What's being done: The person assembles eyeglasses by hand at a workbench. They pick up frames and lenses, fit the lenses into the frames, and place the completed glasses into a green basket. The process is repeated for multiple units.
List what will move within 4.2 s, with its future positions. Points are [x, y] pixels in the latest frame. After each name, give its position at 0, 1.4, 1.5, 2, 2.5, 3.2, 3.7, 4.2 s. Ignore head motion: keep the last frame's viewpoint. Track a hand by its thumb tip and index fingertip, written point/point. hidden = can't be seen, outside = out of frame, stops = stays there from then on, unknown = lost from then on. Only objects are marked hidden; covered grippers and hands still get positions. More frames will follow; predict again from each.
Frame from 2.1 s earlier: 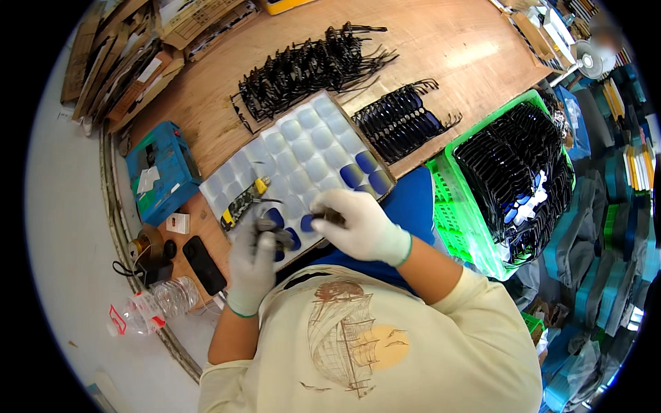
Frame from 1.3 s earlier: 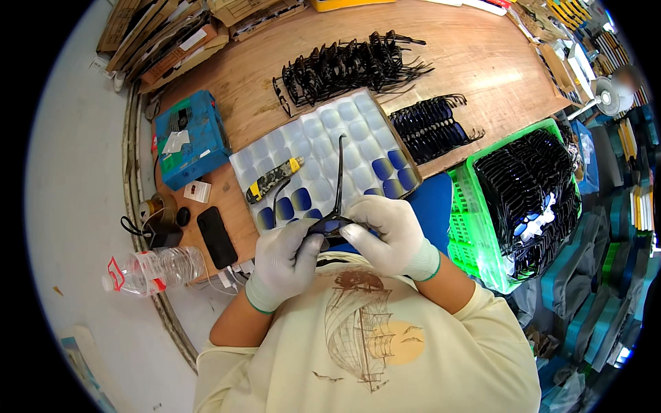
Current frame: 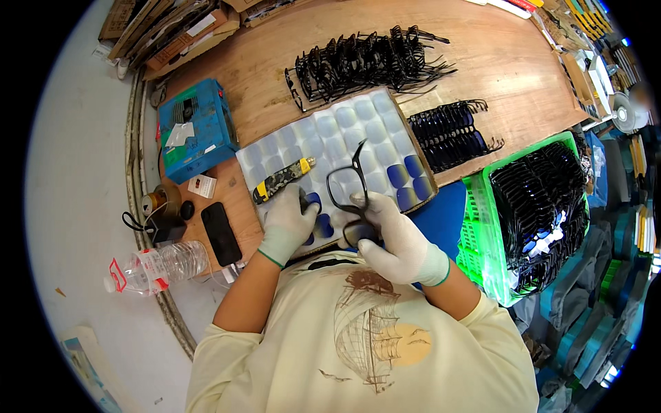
black eyeglass frame: [353, 204] [348, 259] [347, 255] [341, 236] [352, 213] [478, 119] [479, 128] [479, 128]
black eyeglass frame: [294, 90] [294, 90] [294, 90] [294, 90] [294, 90] [265, 89] [307, 212] [338, 235]
blue tinted lens: [311, 202] [352, 251] [350, 247] [344, 228] [348, 219] hidden hidden hidden
blue tinted lens: [386, 205] [386, 205] [386, 205] [386, 205] [386, 205] [386, 205] [380, 205] [351, 238]
left hand: [314, 206]/[298, 195] [337, 263]/[335, 256] [335, 258]/[334, 253] [329, 245]/[330, 246] [337, 228]/[334, 220] [274, 92]/[261, 87] [307, 230]/[310, 215] [331, 249]/[336, 239]
right hand: [365, 240]/[354, 199] [366, 264]/[356, 259] [365, 261]/[355, 256] [351, 249]/[346, 244] [360, 227]/[358, 218] [474, 118]/[479, 122] [380, 213]/[386, 198] [360, 245]/[360, 228]

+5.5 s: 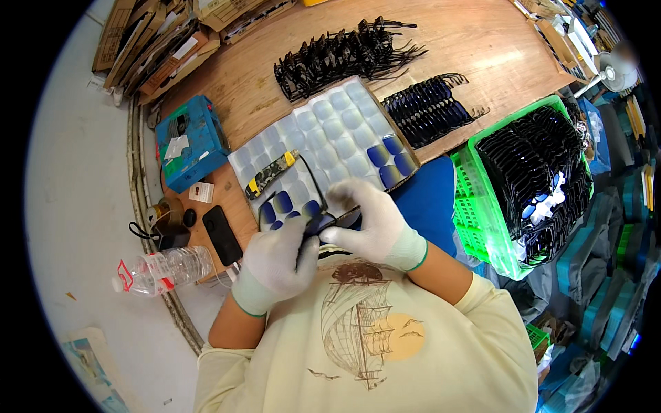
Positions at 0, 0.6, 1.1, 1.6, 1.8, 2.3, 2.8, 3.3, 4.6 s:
black eyeglass frame: [313, 223] [337, 206] [343, 202] [327, 220] [324, 220] [325, 219] [335, 207] [405, 132] hidden
blue tinted lens: [321, 222] [348, 230] hidden hidden hidden hidden hidden hidden hidden
blue tinted lens: [311, 210] [314, 209] [327, 219] [325, 220] [325, 220] [329, 220] [337, 208] hidden hidden
left hand: [313, 245]/[310, 231] [316, 219]/[301, 205] [314, 219]/[309, 213] [308, 227]/[316, 213] [312, 230]/[319, 216] [317, 228]/[317, 222] [329, 216]/[328, 213] [330, 199]/[331, 189] [241, 107]/[240, 111]
right hand: [329, 231]/[337, 212] [359, 238]/[344, 195] [354, 222]/[351, 194] [340, 235]/[332, 233] [340, 232]/[330, 233] [342, 229]/[342, 234] [344, 222]/[344, 217] [408, 131]/[408, 133] [322, 60]/[344, 46]

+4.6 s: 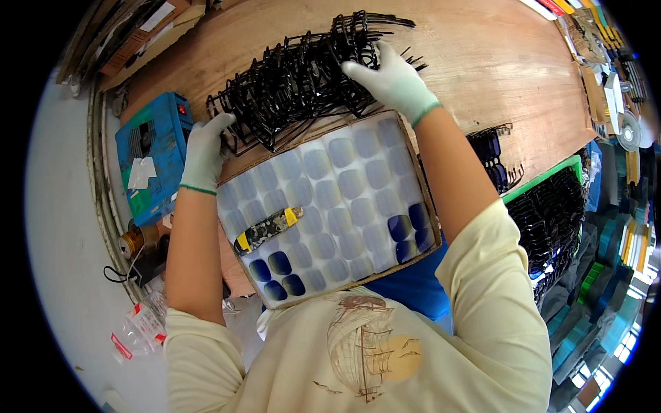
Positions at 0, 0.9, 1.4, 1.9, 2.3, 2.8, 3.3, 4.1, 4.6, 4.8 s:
black eyeglass frame: [220, 122] [278, 331] [314, 304] [328, 302] [321, 298] [317, 295] [332, 302] [351, 309] [322, 339] [335, 329]
blue tinted lens: [399, 227] [403, 228] [401, 234] [351, 311] [350, 305] [380, 255] [392, 263] [396, 308] [326, 339] [339, 330]
left hand: [226, 117]/[224, 119] [284, 346]/[286, 332] [311, 321]/[315, 307] [326, 318]/[326, 298] [316, 314]/[319, 297] [312, 312]/[318, 297] [328, 320]/[331, 303] [343, 325]/[348, 306] [315, 357]/[318, 339] [328, 349]/[334, 333]
right hand: [349, 72]/[381, 49] [406, 238]/[410, 227] [407, 236]/[410, 220] [366, 316]/[363, 290] [364, 310]/[364, 289] [386, 260]/[389, 244] [399, 267]/[402, 252] [407, 311]/[410, 294] [342, 336]/[338, 330] [354, 333]/[345, 328]

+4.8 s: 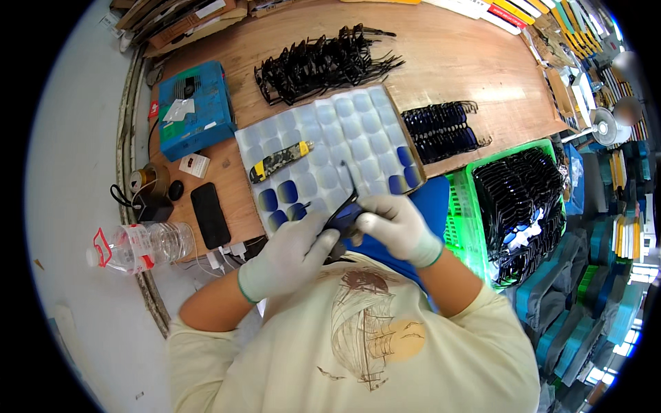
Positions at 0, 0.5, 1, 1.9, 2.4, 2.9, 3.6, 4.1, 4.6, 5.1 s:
black eyeglass frame: [341, 217] [328, 234] [317, 238] [339, 250] [357, 199] [346, 200] [323, 221] [318, 222] [340, 207] [471, 127]
blue tinted lens: [345, 216] [331, 233] [321, 239] [345, 251] [356, 222] hidden hidden hidden hidden hidden
blue tinted lens: [287, 192] [287, 192] [287, 192] [287, 192] [290, 191] [289, 193] [318, 222] [319, 223] [344, 200] hidden
left hand: [334, 234]/[339, 225] [316, 248]/[322, 235] [313, 248]/[315, 228] [291, 201]/[274, 189] [297, 201]/[280, 189] [300, 198]/[288, 191] [312, 234]/[315, 221] [314, 220]/[315, 220] [329, 216]/[326, 209] [322, 140]/[311, 142]
right hand: [359, 218]/[349, 224] [344, 237]/[341, 241] [334, 253]/[334, 238] [356, 265]/[345, 239] [355, 226]/[351, 197] [353, 215]/[347, 192] [337, 232]/[329, 233] [334, 231]/[336, 226] [348, 216]/[348, 209] [468, 117]/[467, 127]

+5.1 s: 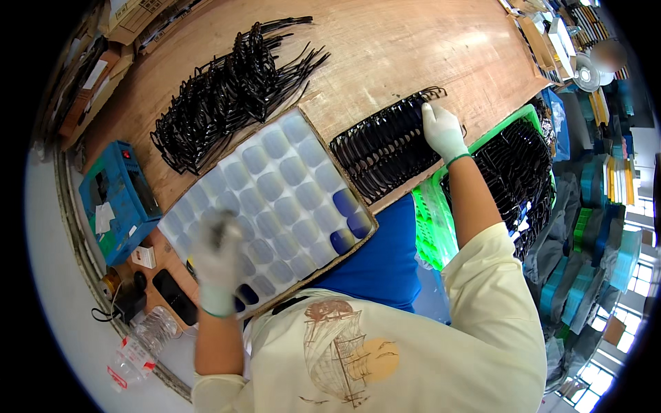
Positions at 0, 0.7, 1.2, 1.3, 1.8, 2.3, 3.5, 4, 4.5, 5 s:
black eyeglass frame: hidden [135, 182] [243, 328] [252, 318] [257, 345] [288, 344] [261, 335] [260, 358] [265, 324] [259, 337]
blue tinted lens: [345, 202] [343, 201] [314, 290] [282, 333] [259, 347] [287, 351] [259, 340] [262, 359] [282, 350] hidden
blue tinted lens: [215, 287] [215, 287] [215, 287] [215, 287] [215, 287] [215, 287] [215, 287] [215, 287] [215, 276] [258, 330]
left hand: [235, 223]/[229, 219] [142, 174]/[149, 171] [249, 340]/[241, 311] [255, 332]/[251, 308] [261, 346]/[256, 332] [284, 358]/[286, 341] [262, 347]/[254, 331] [269, 365]/[261, 349] [222, 280]/[205, 275] [247, 347]/[240, 322]
right hand: [426, 104]/[427, 113] [351, 211]/[354, 186] [319, 277]/[319, 278] [296, 323]/[297, 310] [274, 350]/[263, 340] [305, 343]/[294, 333] [272, 341]/[277, 333] [273, 353]/[267, 343] [294, 342]/[267, 314] [276, 349]/[269, 336]

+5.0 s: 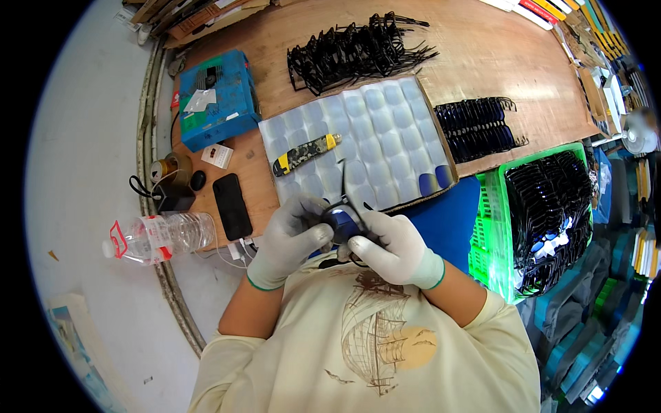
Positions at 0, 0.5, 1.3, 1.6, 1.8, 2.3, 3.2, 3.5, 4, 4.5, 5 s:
black eyeglass frame: [345, 223] [339, 223] [366, 202] [513, 119] [505, 124] stops
black eyeglass frame: hidden hidden hidden hidden [276, 77] [279, 117] [352, 217] [345, 225] [356, 236] [338, 247] [355, 270]
blue tinted lens: [341, 222] [340, 224] [367, 200] hidden hidden hidden hidden hidden hidden hidden hidden
blue tinted lens: [427, 184] [427, 184] [427, 184] [427, 184] [427, 184] [428, 182] [362, 221] [351, 218] [360, 237] [343, 245] [360, 274]
left hand: [326, 230]/[324, 211] [330, 231]/[332, 223] [356, 210]/[349, 200] [280, 74]/[266, 46] [281, 88]/[280, 69] [291, 120]/[287, 111] [348, 236]/[354, 223] [337, 239]/[346, 232] [343, 247]/[349, 238] [336, 260]/[338, 237] [314, 229]/[320, 218]
right hand: [355, 244]/[348, 233] [352, 238]/[348, 236] [379, 213]/[378, 206] [511, 114]/[513, 118] [500, 113]/[500, 121] [427, 188]/[433, 175] [375, 225]/[374, 210] [364, 227]/[362, 229] [372, 244]/[377, 244] [352, 255]/[347, 252] [370, 282]/[376, 267]

